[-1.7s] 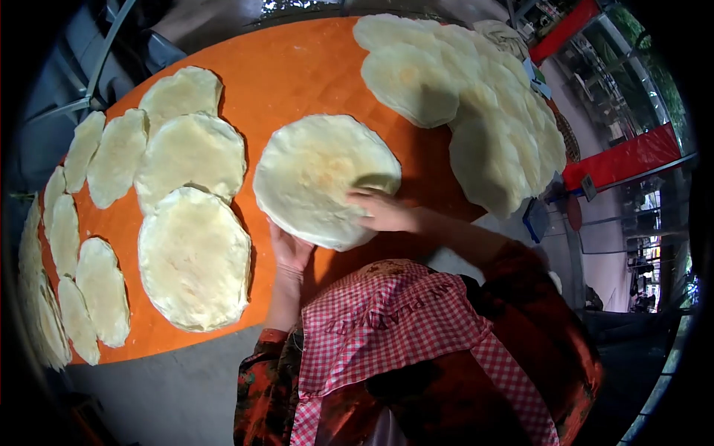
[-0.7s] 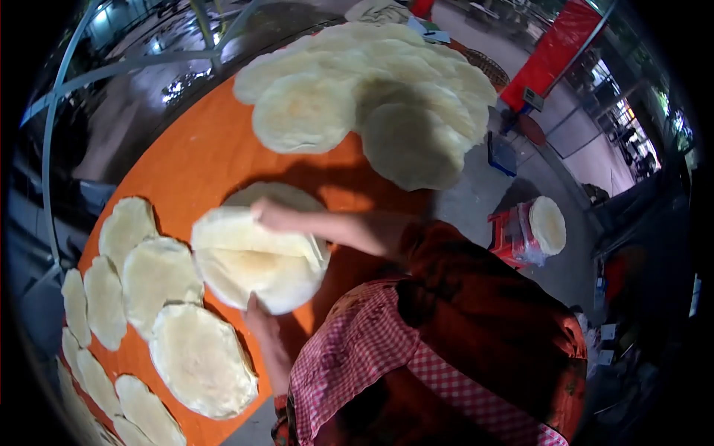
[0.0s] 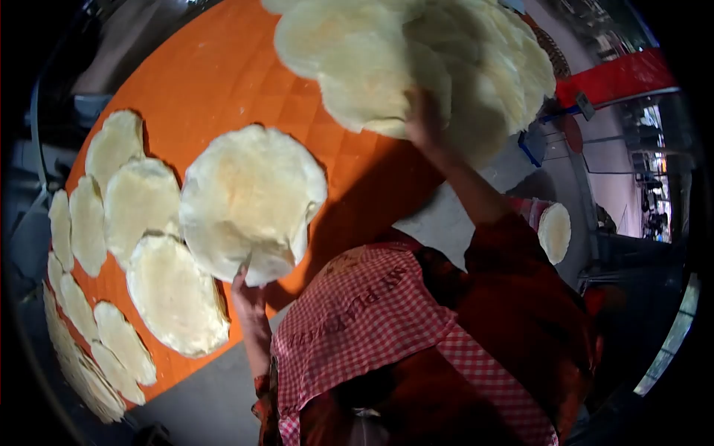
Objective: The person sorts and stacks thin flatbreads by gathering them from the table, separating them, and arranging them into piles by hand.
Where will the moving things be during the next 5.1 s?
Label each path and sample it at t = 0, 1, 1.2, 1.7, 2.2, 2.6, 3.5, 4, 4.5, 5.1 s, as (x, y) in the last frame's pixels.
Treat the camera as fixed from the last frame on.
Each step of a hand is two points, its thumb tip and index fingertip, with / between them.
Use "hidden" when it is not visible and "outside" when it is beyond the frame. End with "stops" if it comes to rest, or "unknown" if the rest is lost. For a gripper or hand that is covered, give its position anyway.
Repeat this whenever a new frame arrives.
stack of thin flatbreads: (252, 203) (263, 193) (260, 179) (272, 178) (248, 206) (234, 215) (243, 205) (222, 206) (245, 221) (234, 214)
thin round flatbread: (382, 80) (393, 83) (396, 78) (393, 89) (393, 89) (393, 89) (393, 89) (393, 89) hidden hidden
thin round flatbread: hidden hidden hidden hidden (250, 201) (242, 200) (248, 193) (329, 141) (381, 136) (376, 151)
left hand: (241, 271)/(246, 258) (276, 225)/(262, 214) (348, 139)/(351, 118) (281, 168)/(276, 157) (248, 274)/(249, 270) (233, 270)/(233, 267) (228, 257)/(221, 244) (193, 258)/(192, 251) (222, 280)/(219, 259) (180, 266)/(188, 252)
right hand: (404, 111)/(407, 97) (388, 123)/(388, 120) (392, 122)/(387, 117) (401, 153)/(397, 160) (310, 211)/(315, 211) (263, 277)/(248, 256) (242, 265)/(239, 240) (398, 129)/(397, 123) (447, 122)/(448, 122) (214, 253)/(200, 239)

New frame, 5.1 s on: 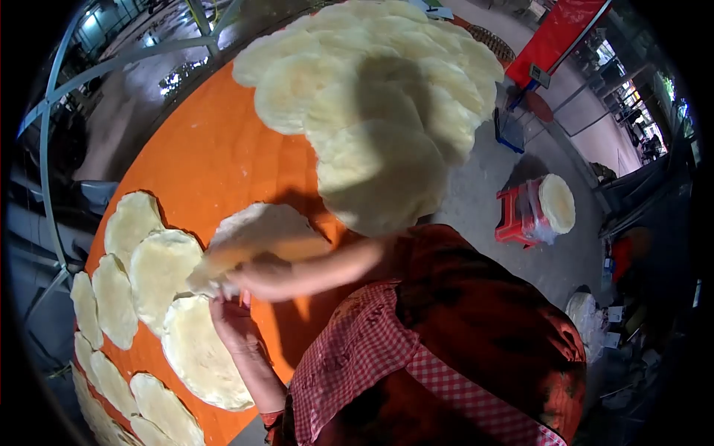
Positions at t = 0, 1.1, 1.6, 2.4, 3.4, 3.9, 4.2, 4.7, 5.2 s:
stack of thin flatbreads: (259, 245) (290, 143) stops
stack of thin flatbreads: (164, 273) (164, 273) (163, 276) (185, 317) (196, 311) (223, 320) (224, 317) (220, 315) (202, 307)
thin round flatbread: hidden hidden hidden (186, 313) (195, 309) (203, 298) (188, 243) (226, 80) (224, 84)
thin round flatbread: hidden hidden hidden hidden hidden hidden hidden (215, 310) (189, 310)
left hand: (217, 295)/(222, 285) (262, 286)/(262, 287) (264, 293)/(258, 290) (188, 373)/(189, 348) (201, 350)/(198, 342) (219, 365)/(220, 362) (227, 363)/(227, 361) (223, 372)/(227, 363) (199, 363)/(207, 345)
right hand: (247, 278)/(233, 269) (262, 118)/(262, 111) (174, 251)/(177, 245) (214, 369)/(203, 356) (204, 346)/(209, 342) (187, 271)/(195, 270) (161, 199)/(167, 202) (242, 88)/(249, 88) (214, 352)/(206, 343)

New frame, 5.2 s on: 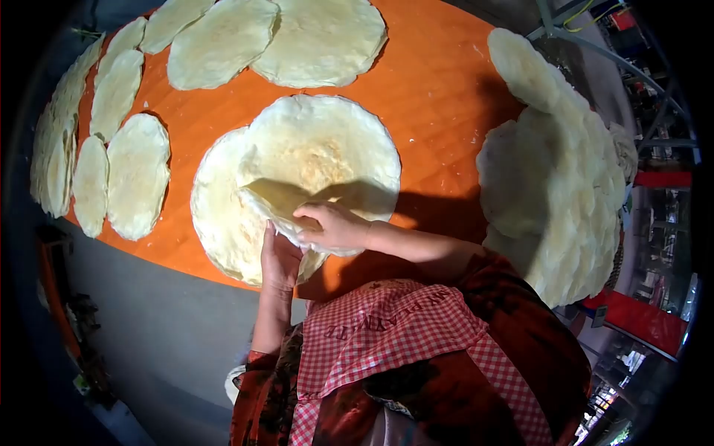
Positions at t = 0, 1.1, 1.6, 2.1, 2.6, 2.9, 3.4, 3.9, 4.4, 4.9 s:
stack of thin flatbreads: (321, 169) (322, 161) (296, 174) (312, 176) (344, 165) (482, 169) (485, 186) stops
thin round flatbread: (321, 167) (330, 155) (471, 124) (525, 118) stops
stack of thin flatbreads: (228, 212) (228, 212) (228, 212) (228, 212) (228, 212) (228, 212) (228, 212) (259, 207) (232, 169) (252, 180)
thin round flatbread: hidden hidden hidden hidden hidden hidden hidden hidden (220, 175) (243, 183)
left hand: (267, 222)/(292, 212) (277, 229)/(276, 229) (252, 217)/(258, 215) (286, 230)/(275, 215) (264, 216)/(278, 206) (279, 243)/(279, 242) (297, 286)/(297, 283) (222, 274)/(224, 271) (151, 227)/(182, 198) (179, 227)/(213, 209)
right hand: (302, 236)/(298, 214) (314, 190)/(313, 190) (515, 115)/(514, 114) (567, 129)/(574, 123) (402, 155)/(397, 155) (548, 204)/(546, 199) (378, 220)/(384, 217) (302, 207)/(308, 199) (212, 273)/(201, 266) (215, 247)/(215, 221)

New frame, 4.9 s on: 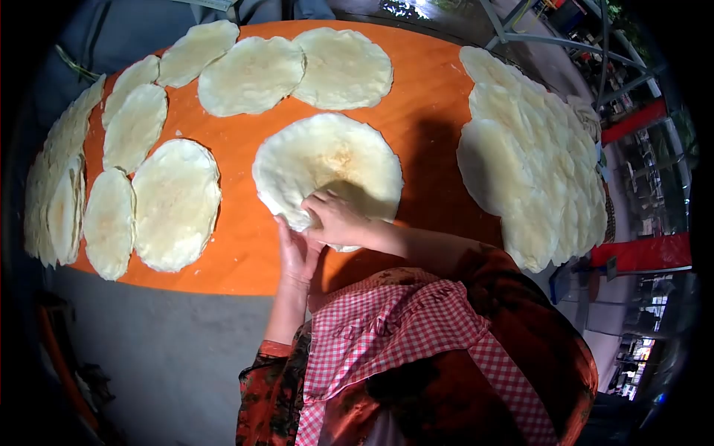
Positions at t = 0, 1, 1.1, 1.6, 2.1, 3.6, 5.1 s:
stack of thin flatbreads: (328, 178) (336, 185) (336, 188) (308, 195) (309, 191) (307, 185) (290, 190)
thin round flatbread: (328, 176) (335, 184) (335, 178) (418, 36) (457, 61) stops
thin round flatbread: hidden hidden hidden (301, 198) (298, 200) (305, 187) (462, 103)
left hand: (274, 217)/(301, 202) (305, 209)/(303, 203) (299, 213)/(296, 205) (262, 234)/(270, 225) (286, 231)/(281, 227) (283, 213)/(278, 208) (249, 224)/(259, 221)
right hand: (311, 234)/(308, 210) (319, 195)/(320, 192) (327, 180)/(325, 176) (479, 23)/(475, 25) (382, 130)/(380, 131) (286, 208)/(283, 204) (272, 227)/(275, 204)

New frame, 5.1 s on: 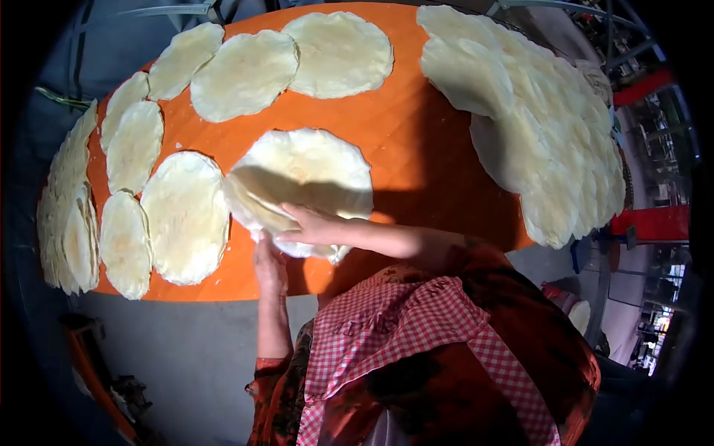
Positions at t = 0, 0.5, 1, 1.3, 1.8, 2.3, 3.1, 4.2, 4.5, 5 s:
stack of thin flatbreads: (299, 192) (260, 214) (251, 227) (258, 237) (289, 242) (307, 243) (526, 155) hidden hidden hidden
thin round flatbread: (299, 190) (303, 175) (424, 184) (498, 202) (502, 206) (502, 209) (502, 209) hidden hidden hidden
stack of thin flatbreads: (338, 54) (338, 54) (338, 54) (338, 54) (338, 54) (338, 54) (338, 54) (338, 54) (334, 53) (226, 72)
left hand: (261, 234)/(272, 229) (238, 247)/(235, 235) (195, 250)/(198, 240) (210, 255)/(210, 241) (268, 228)/(261, 211) (311, 181)/(298, 166) (536, 147)/(530, 127) (351, 213)/(343, 195) (352, 217)/(344, 198) (239, 168)/(261, 154)
right hand: (285, 235)/(285, 209) (326, 168)/(325, 168) (464, 196)/(465, 195) (553, 213)/(548, 204) (554, 194)/(552, 191) (548, 235)/(544, 236) (518, 201)/(522, 194) (401, 81)/(409, 82) (369, 51)/(379, 52) (264, 117)/(246, 107)

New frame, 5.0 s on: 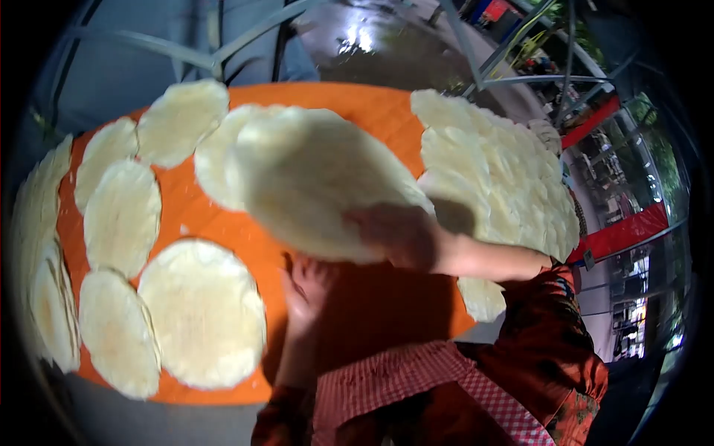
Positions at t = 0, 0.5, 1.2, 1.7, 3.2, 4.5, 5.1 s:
stack of thin flatbreads: (329, 184) (335, 277) (325, 228) (297, 294) (278, 297) (263, 318) (276, 312)
thin round flatbread: hidden hidden hidden hidden (279, 301) (341, 236) (413, 117)
left hand: (288, 272)/(308, 257) (288, 313)/(307, 294) (300, 311)/(323, 292) (275, 324)/(292, 292) (268, 354)/(263, 344) (243, 370)/(242, 362) (283, 358)/(279, 349)
right hand: (381, 244)/(365, 233) (326, 339)/(321, 302) (392, 279)/(379, 280) (348, 375)/(333, 373) (266, 348)/(272, 335) (378, 213)/(378, 211) (437, 91)/(433, 88)

